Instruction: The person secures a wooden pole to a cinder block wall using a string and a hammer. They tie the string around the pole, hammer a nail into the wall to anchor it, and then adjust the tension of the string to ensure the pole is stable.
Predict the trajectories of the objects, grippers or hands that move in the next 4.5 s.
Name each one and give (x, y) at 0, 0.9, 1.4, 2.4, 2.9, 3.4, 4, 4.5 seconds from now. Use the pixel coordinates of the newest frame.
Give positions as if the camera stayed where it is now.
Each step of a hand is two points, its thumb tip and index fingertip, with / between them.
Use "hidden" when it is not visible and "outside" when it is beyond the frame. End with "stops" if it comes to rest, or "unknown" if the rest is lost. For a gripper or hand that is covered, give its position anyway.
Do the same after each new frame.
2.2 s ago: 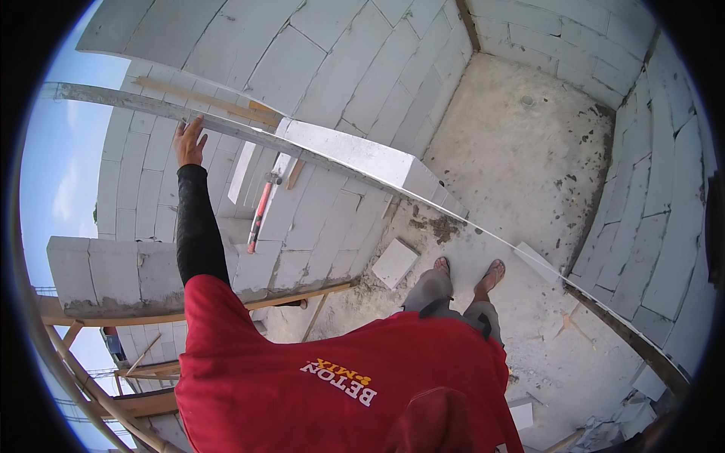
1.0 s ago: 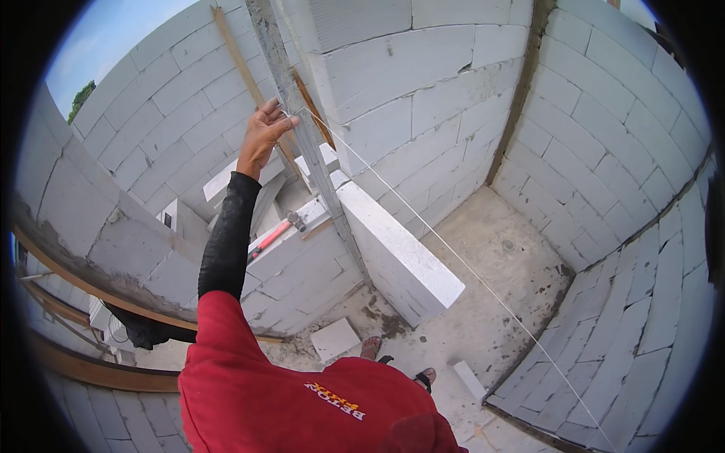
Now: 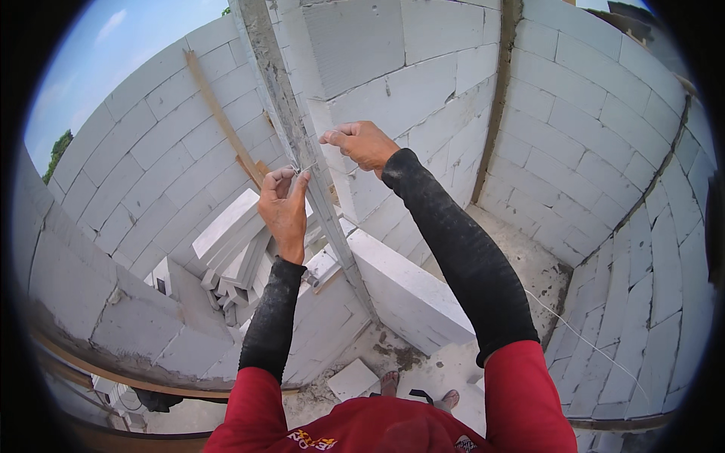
white string: (313, 165) (311, 103) (319, 125) (320, 161) (323, 154) (307, 123) (308, 125) (323, 111)
small metal nail: (296, 170) (279, 148) (267, 137) (294, 130) (293, 130) (282, 134) (283, 126) (271, 129)
left hand: (305, 176)/(292, 174) (267, 154)/(272, 158) (269, 130)/(271, 134) (309, 127)/(316, 129) (314, 134)/(320, 132) (278, 137)/(288, 144) (285, 118)/(288, 114) (295, 111)/(302, 108)
right hand: (327, 136)/(326, 145) (315, 100)/(318, 100) (341, 128)/(345, 130) (340, 176)/(338, 167) (330, 138)/(322, 139) (307, 97)/(307, 89) (310, 106)/(316, 108) (339, 111)/(346, 110)

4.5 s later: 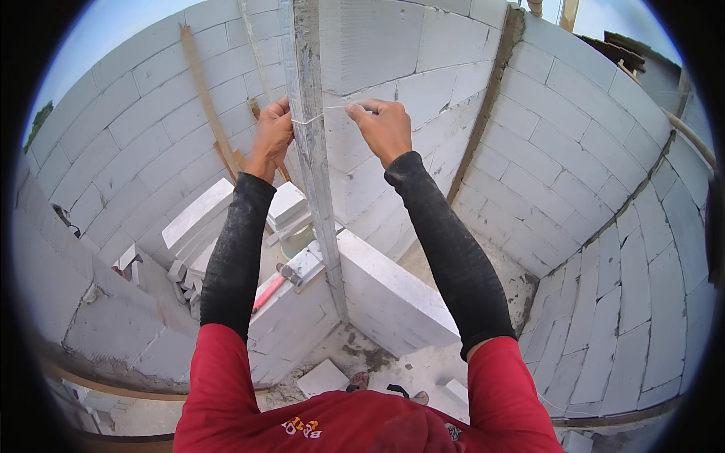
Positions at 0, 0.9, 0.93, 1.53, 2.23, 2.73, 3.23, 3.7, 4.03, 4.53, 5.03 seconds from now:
white string: (331, 108) (313, 106) (312, 107) (319, 114) (314, 113) (304, 115) (320, 112) (361, 122) (363, 129) (442, 157) (589, 317)
small metal nail: (277, 119) (253, 122) (252, 123) (293, 119) (292, 110) (295, 109) (295, 115) (296, 120) (298, 120) (296, 118) hidden
left hand: (301, 104)/(307, 102) (252, 116)/(252, 112) (249, 114)/(250, 111) (284, 123)/(292, 113) (297, 113)/(290, 103) (300, 114)/(293, 106) (310, 126)/(308, 112) (306, 133)/(297, 122) (310, 134)/(297, 123) (317, 129)/(271, 112) (573, 328)/(575, 312)
right hand: (351, 110)/(355, 110) (333, 127)/(332, 127) (331, 127)/(330, 128) (338, 115)/(341, 105) (331, 117)/(332, 108) (318, 127)/(317, 114) (331, 118)/(339, 110) (415, 141)/(403, 132) (420, 151)/(407, 143) (513, 199)/(505, 190) (598, 344)/(600, 333)

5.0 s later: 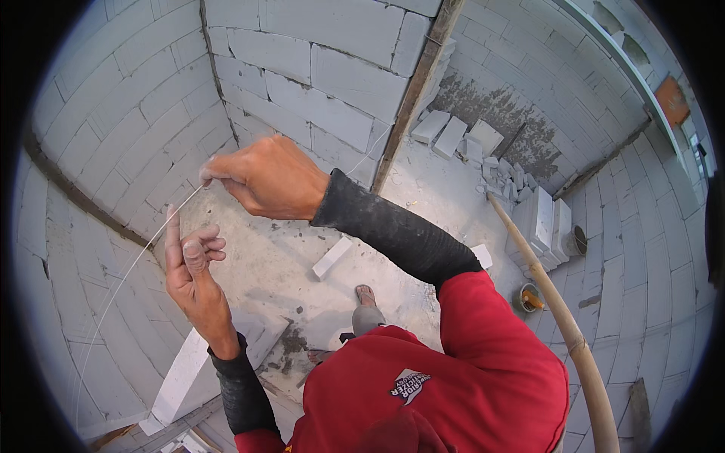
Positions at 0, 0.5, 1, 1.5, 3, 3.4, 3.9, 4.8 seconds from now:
white string: (181, 206) (313, 156) (329, 169) (274, 121) (421, 30) (411, 42) (380, 76) (390, 109)
left hand: (185, 244)/(181, 218) (277, 151)/(268, 151) (240, 124)/(237, 122) (294, 113)/(279, 115) (416, 43)/(406, 48) (419, 48)/(413, 49) (434, 55)/(432, 51) (447, 71)/(446, 65)
right hand: (229, 181)/(213, 179) (377, 138)/(377, 116) (400, 130)/(392, 128) (392, 135)/(387, 138) (435, 69)/(436, 57) (418, 65)/(426, 54) (420, 60)/(429, 51) (447, 79)/(437, 74)

